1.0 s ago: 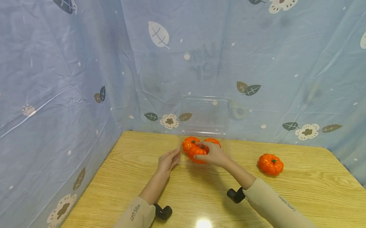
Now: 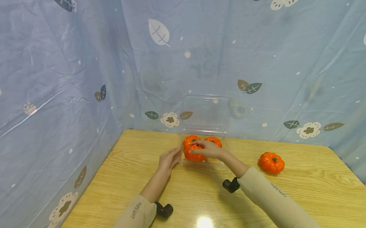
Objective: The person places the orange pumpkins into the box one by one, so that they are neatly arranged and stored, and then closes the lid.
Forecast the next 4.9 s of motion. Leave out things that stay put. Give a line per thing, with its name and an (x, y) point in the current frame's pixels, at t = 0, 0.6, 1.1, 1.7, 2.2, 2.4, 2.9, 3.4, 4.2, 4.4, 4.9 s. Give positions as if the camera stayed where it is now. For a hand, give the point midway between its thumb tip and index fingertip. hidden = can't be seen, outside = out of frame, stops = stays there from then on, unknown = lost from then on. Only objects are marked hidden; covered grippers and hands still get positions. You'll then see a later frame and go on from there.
right hand: (191, 148) (197, 145) (196, 148) (196, 149) (199, 149) (201, 151) (209, 161) (219, 160) (236, 159) (240, 158) (247, 160)

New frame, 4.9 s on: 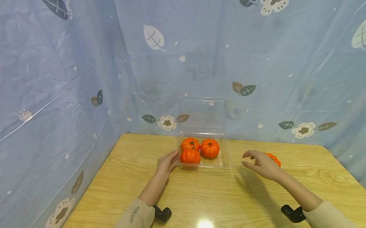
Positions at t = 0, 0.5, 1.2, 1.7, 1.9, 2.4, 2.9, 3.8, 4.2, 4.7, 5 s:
right hand: (244, 161) (254, 162) (267, 162) stops

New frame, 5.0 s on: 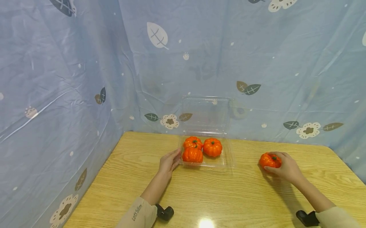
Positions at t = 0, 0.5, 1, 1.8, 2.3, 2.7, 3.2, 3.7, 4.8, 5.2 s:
small orange pumpkin: (271, 162) (271, 164) (271, 167) (262, 162) (246, 154) (232, 152) (220, 152) (216, 155) stops
right hand: (269, 163) (269, 163) (270, 164) (260, 160) (244, 152) (230, 149) (220, 149) (217, 151) stops

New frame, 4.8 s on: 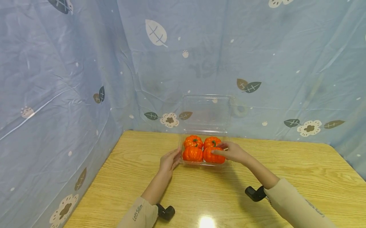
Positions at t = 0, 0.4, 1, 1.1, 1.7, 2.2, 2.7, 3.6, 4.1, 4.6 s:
left hand: (181, 150) (181, 150) (181, 149) (181, 149) (181, 149) (180, 149) (175, 141) (181, 113) (182, 106) (180, 110)
right hand: (216, 151) (216, 151) (217, 149) (217, 149) (218, 152) (222, 147) (234, 135) (237, 112) (236, 109) (242, 110)

